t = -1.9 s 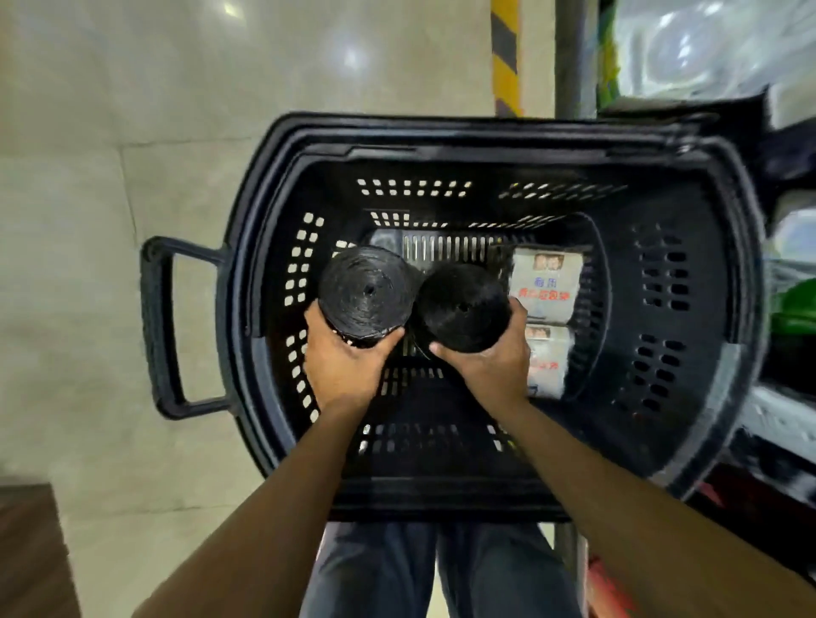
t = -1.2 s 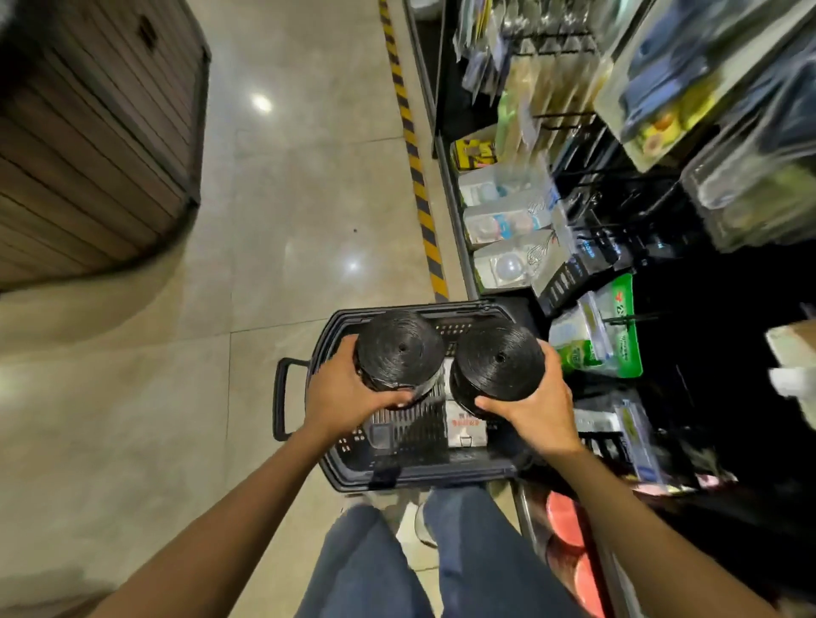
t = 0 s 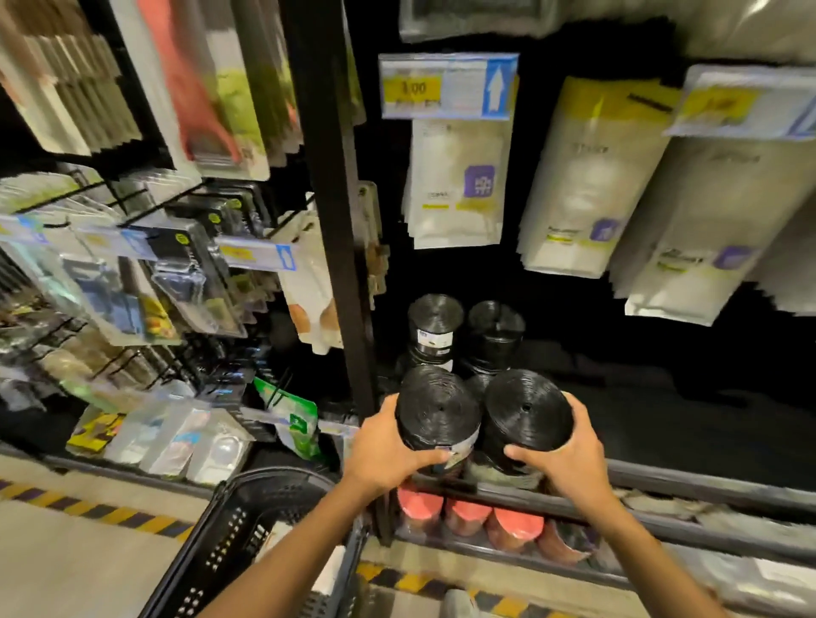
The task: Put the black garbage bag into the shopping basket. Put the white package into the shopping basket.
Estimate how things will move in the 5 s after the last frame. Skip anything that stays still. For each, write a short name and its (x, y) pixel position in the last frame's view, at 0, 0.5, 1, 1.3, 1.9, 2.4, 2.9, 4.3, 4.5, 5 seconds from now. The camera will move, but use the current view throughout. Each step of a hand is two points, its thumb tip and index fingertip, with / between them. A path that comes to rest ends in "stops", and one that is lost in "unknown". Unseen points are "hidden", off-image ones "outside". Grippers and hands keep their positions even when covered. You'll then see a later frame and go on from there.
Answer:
black garbage bag roll: (437, 413) (437, 365) stops
black garbage bag roll: (525, 415) (502, 369) (495, 370) stops
white garbage bag package: (270, 548) (270, 548) (270, 548) (270, 548) (270, 548) (270, 548) (270, 548) (260, 562) (229, 571) (160, 589)
white garbage bag package: (322, 563) (322, 563) (322, 563) (322, 563) (322, 563) (322, 563) (322, 563) (309, 558) (295, 548) (251, 490)
left hand: (455, 453)/(412, 393) (450, 392)/(419, 362) (452, 393)/(412, 358) (448, 401)/(410, 371) (302, 561)/(279, 534) (192, 616)/(161, 608) (229, 567)/(204, 583) (262, 563)/(256, 581) (233, 570)/(224, 589) (164, 592)/(148, 617)
right hand: (504, 452)/(546, 392) (486, 396)/(519, 351) (477, 396)/(518, 349) (478, 410)/(522, 371) (352, 542)/(360, 498) (252, 568)/(255, 531) (280, 537)/(280, 518) (303, 559)/(308, 536) (284, 549)/(296, 528) (247, 485)/(250, 472)

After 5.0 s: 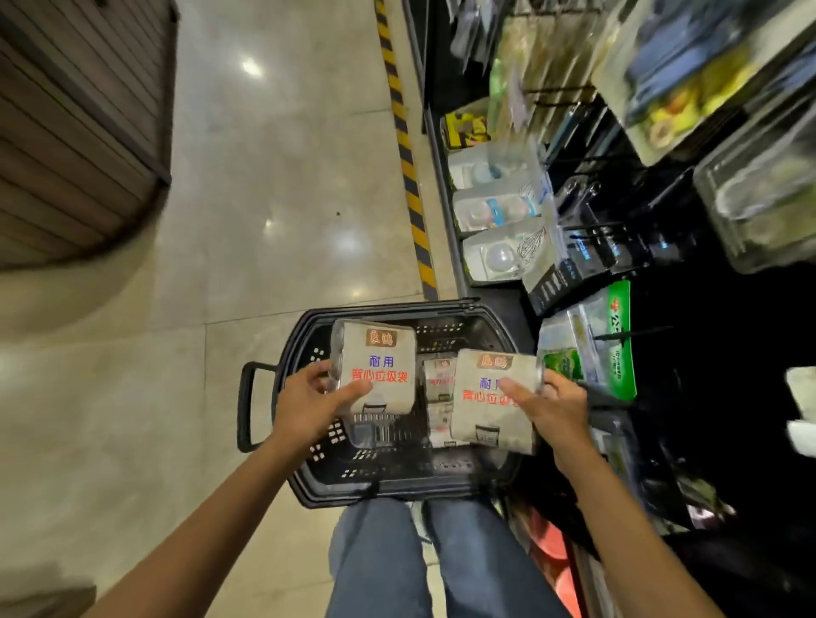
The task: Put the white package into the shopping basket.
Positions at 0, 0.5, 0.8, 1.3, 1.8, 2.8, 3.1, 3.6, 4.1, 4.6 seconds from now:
white garbage bag package: (375, 367) (382, 479) outside outside outside outside outside outside stops
white garbage bag package: (495, 400) (508, 559) outside outside outside outside outside outside outside outside
left hand: (372, 388)/(353, 373) (358, 505)/(355, 460) outside outside outside outside outside outside outside outside/(417, 602)
right hand: (497, 387)/(512, 378) (522, 548)/(546, 543) outside outside outside outside outside outside outside outside

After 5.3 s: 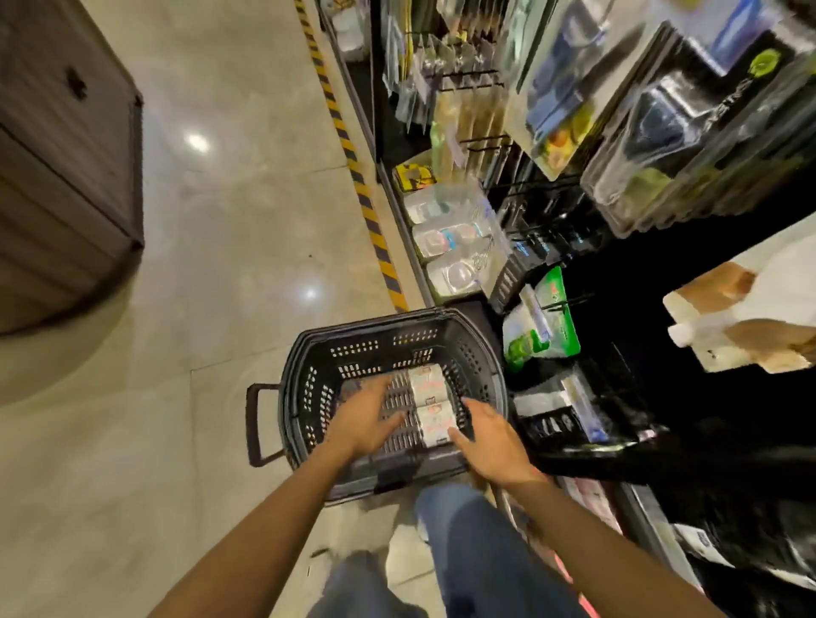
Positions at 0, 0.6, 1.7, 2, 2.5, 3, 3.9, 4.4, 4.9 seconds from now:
white garbage bag package: (427, 384) (427, 384) (418, 384) (402, 375) (393, 353) (430, 406) outside outside outside
white garbage bag package: (436, 423) (436, 423) (428, 421) (438, 414) (466, 376) (531, 466) outside outside outside
left hand: (407, 409)/(396, 377) (413, 380)/(401, 372) (416, 390)/(403, 387) (403, 381)/(388, 386) (385, 365)/(375, 360) (413, 404)/(407, 392) outside outside outside
right hand: (450, 424)/(465, 391) (436, 410)/(445, 397) (422, 419)/(440, 407) (433, 405)/(449, 398) (461, 361)/(475, 358) (539, 436)/(549, 439) outside outside outside

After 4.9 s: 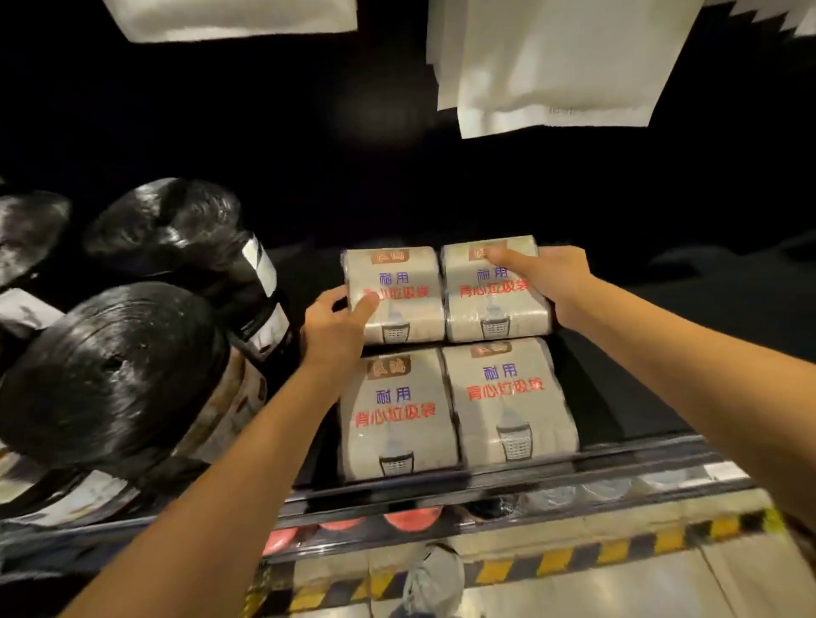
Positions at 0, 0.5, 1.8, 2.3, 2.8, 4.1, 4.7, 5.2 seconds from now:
white garbage bag package: (395, 294) (390, 301) (381, 308) stops
white garbage bag package: (495, 288) (484, 296) (474, 299) stops
left hand: (372, 293)/(359, 287) (369, 300)/(361, 292) (349, 306)/(353, 302) (404, 348)/(388, 313) outside/(173, 528) outside outside outside
right hand: (484, 254)/(502, 260) (478, 266)/(496, 267) (483, 275)/(496, 266) (485, 339)/(495, 292) outside/(385, 470) outside outside outside

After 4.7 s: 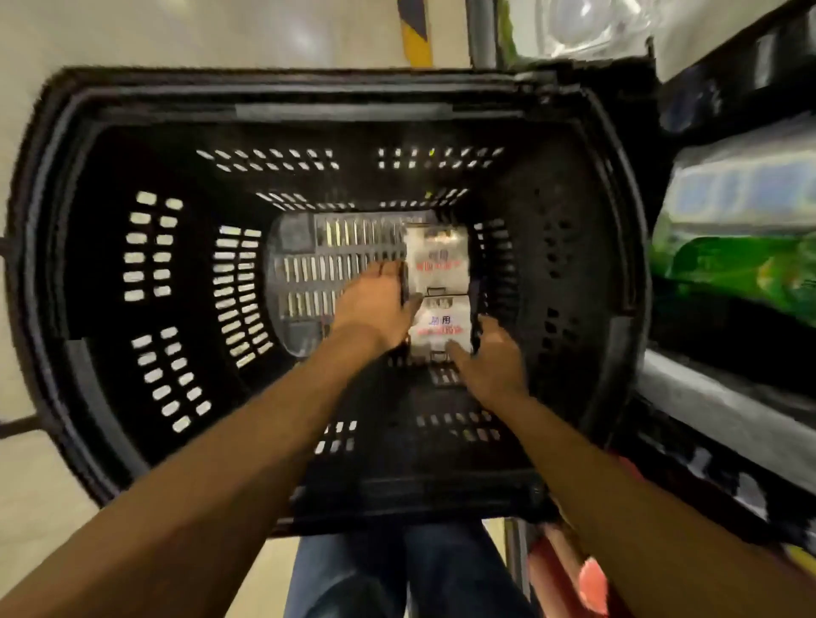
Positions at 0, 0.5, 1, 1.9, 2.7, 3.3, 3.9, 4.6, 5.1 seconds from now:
white garbage bag package: (437, 260) (439, 257) (429, 257) hidden hidden hidden hidden outside outside
white garbage bag package: (440, 326) (440, 328) (438, 335) hidden hidden hidden outside outside outside
left hand: (420, 291)/(393, 259) (435, 279)/(420, 273) (427, 283)/(402, 268) unknown
right hand: (447, 342)/(471, 320) (425, 321)/(451, 314) (435, 325)/(461, 319) unknown

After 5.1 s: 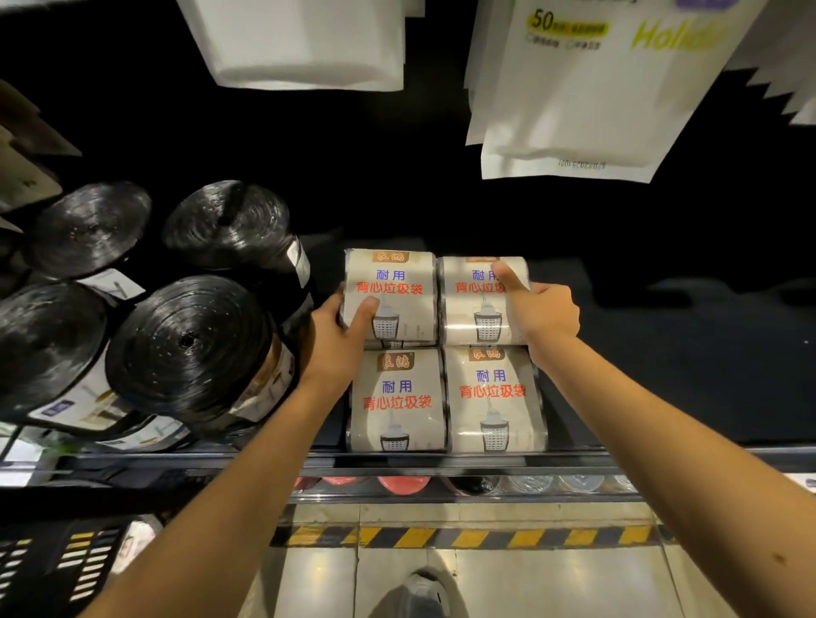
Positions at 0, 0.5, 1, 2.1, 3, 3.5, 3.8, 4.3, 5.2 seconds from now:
white garbage bag package: (390, 296) (392, 292) (362, 321) hidden hidden hidden hidden hidden hidden
white garbage bag package: (483, 299) (485, 297) (485, 320) hidden hidden hidden hidden hidden hidden
white garbage bag package: (134, 554) (134, 554) (134, 554) (134, 554) (134, 554) (134, 554) (136, 548) outside outside
white garbage bag package: (167, 565) (167, 565) (167, 565) (167, 565) (167, 565) (167, 565) (165, 571) (114, 590) outside
left hand: (371, 298)/(372, 289) (368, 290)/(334, 275) (340, 462)/(313, 386) outside (92, 607)/(83, 617) (150, 553)/(146, 567) (153, 550)/(140, 569) outside outside
right hand: (495, 261)/(503, 296) (498, 258)/(508, 291) (405, 434)/(437, 384) outside (148, 581)/(158, 552) (182, 578)/(194, 524) (182, 577)/(200, 531) (142, 574)/(158, 550) outside

